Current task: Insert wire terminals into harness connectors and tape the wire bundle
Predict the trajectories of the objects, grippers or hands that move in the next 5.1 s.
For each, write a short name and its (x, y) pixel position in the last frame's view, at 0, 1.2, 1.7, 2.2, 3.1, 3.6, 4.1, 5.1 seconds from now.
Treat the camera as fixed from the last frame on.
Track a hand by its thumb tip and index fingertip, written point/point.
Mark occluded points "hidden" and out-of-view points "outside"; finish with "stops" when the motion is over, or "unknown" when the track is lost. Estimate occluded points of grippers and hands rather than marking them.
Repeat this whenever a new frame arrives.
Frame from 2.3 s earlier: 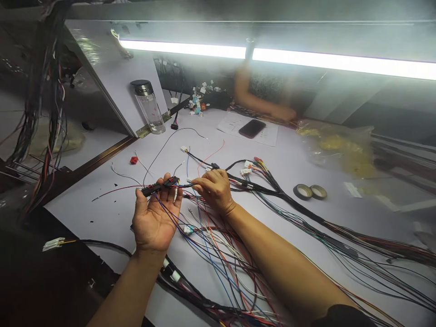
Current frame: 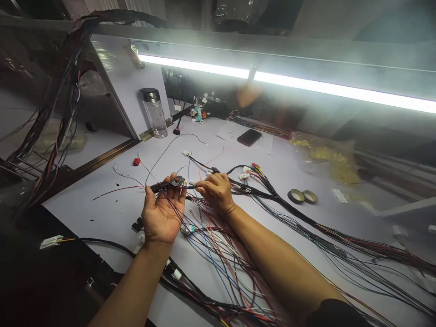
black connector with loose wires: (159, 186) (148, 192) (139, 224) (133, 227) (152, 214) (156, 221) (160, 229) (160, 229)
black taped harness with connector: (177, 183) (176, 160) (173, 172) stops
blue wire: hidden hidden hidden hidden (212, 242) (211, 250) (180, 268) outside
left hand: (148, 188)/(166, 180) (135, 193)/(156, 187) (127, 222)/(147, 212) (122, 227)/(142, 217) (144, 211)/(157, 207) (159, 224)/(160, 208) (142, 176)/(147, 169) (113, 226)/(116, 229)
right hand: (197, 189)/(196, 185) (188, 165)/(192, 168) (228, 218)/(225, 215) (236, 295)/(231, 291) (221, 264)/(221, 271) (222, 282)/(226, 289) outside outside

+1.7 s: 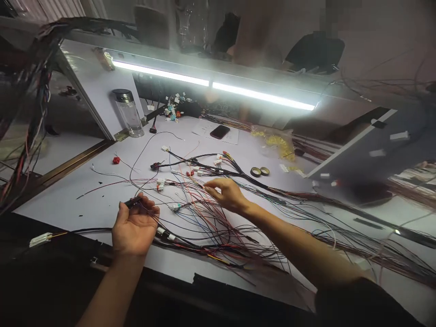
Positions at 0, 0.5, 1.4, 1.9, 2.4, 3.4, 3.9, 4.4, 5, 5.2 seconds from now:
black connector with loose wires: (134, 203) (129, 206) (142, 196) (147, 202) (152, 207) stops
blue wire: hidden hidden (195, 209) (194, 210) (173, 222) (170, 246) (157, 266) (146, 283) (170, 277) (186, 268)
left hand: (121, 205)/(138, 195) (117, 210)/(133, 201) (134, 195)/(144, 193) (151, 198)/(151, 187) (132, 162)/(137, 156) (115, 201)/(120, 200) unknown
right hand: (205, 188)/(202, 188) (214, 232)/(211, 233) (203, 221)/(204, 226) (203, 226)/(207, 230) (205, 255)/(213, 255) (217, 276)/(222, 294) (249, 232)/(241, 231) (256, 209)/(255, 210) (215, 228)/(215, 223) (213, 236)/(210, 230)

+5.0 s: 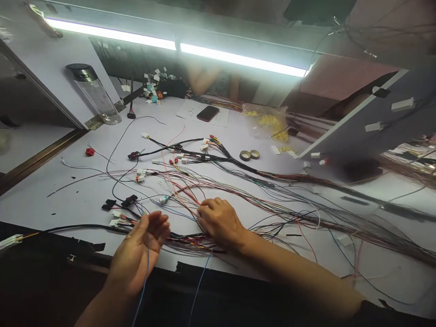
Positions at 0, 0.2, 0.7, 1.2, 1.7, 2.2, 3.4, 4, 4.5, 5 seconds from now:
blue wire: (146, 272) (164, 261) (164, 259) (165, 253) (164, 254) (164, 260) (164, 250) (165, 246) (165, 249) (164, 249)
small red connector with wires: (139, 177) (139, 177) (139, 177) (139, 177) (139, 177) (139, 177) (193, 165) (319, 187) (333, 191) (309, 190)
left hand: (150, 218)/(158, 214) (168, 212)/(179, 209) (169, 211)/(180, 209) (170, 209)/(181, 206) (170, 209)/(180, 207) (169, 209)/(179, 211) (163, 210)/(173, 207) stops
right hand: (199, 218)/(200, 213) (197, 226)/(194, 220) (214, 199)/(211, 188) (208, 218)/(205, 213) (212, 207)/(208, 202) (194, 188)/(194, 187) (195, 171)/(190, 167) (319, 188)/(312, 186) (336, 195)/(331, 192) (312, 191)/(309, 187)

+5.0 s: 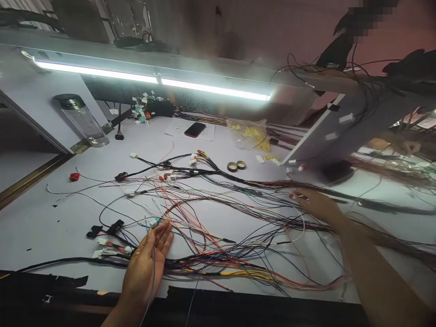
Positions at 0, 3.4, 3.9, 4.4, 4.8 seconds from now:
blue wire: (153, 274) hidden (121, 310) (181, 314) (182, 314)
right hand: (296, 196)/(293, 192) (232, 254)/(235, 251) (199, 246)/(202, 238) (203, 221)/(197, 218) (195, 227)/(197, 226)

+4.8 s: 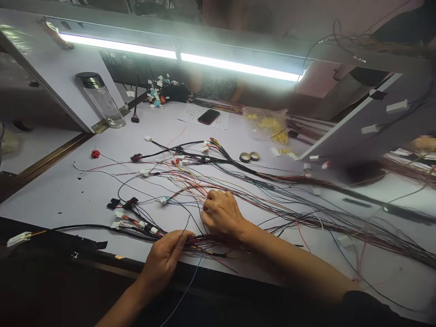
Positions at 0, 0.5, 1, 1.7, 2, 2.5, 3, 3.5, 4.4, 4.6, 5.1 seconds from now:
blue wire: (189, 286) (187, 291) (192, 299) (190, 293) (189, 296) (189, 297) (190, 298) (187, 300) (171, 257) (171, 258) (167, 264)
left hand: (186, 239)/(195, 236) (188, 240)/(197, 235) (197, 233)/(206, 231) (197, 252)/(209, 247) (199, 257)/(209, 253) (196, 252)/(208, 249) (197, 249)/(209, 247) (197, 252)/(208, 248) (182, 224)/(192, 228) (179, 222)/(191, 225) (175, 213)/(185, 216)
right hand: (204, 211)/(206, 211) (207, 218)/(209, 221) (203, 231)/(205, 234) (207, 215)/(212, 215) (212, 217)/(211, 221) (210, 231)/(208, 234) (211, 230)/(210, 234) (211, 230)/(211, 233) (204, 216)/(204, 218) (200, 208)/(199, 210) (204, 216)/(204, 219)

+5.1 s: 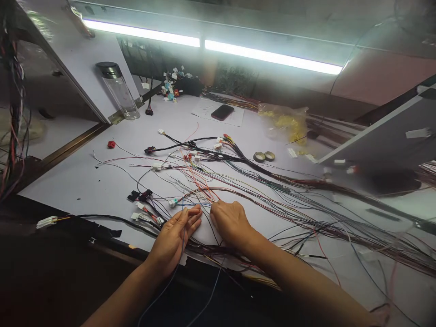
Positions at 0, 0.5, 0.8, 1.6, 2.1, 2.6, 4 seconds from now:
blue wire: (179, 259) (180, 262) (181, 263) (186, 246) (172, 236) (178, 223) (137, 255)
thin black wire: (210, 225) (207, 229) (211, 228) (203, 213) (206, 189) (192, 190) (185, 184)
left hand: (188, 208)/(198, 212) (190, 208)/(200, 210) (194, 213)/(200, 218) (198, 221)/(208, 221) (185, 181)/(195, 181) (188, 181)/(197, 177) (134, 162)/(144, 158)
right hand: (216, 213)/(215, 216) (217, 236)/(217, 241) (211, 221)/(215, 230) (208, 212)/(198, 207) (215, 192)/(209, 189) (195, 192)/(191, 192) (215, 179)/(213, 189)

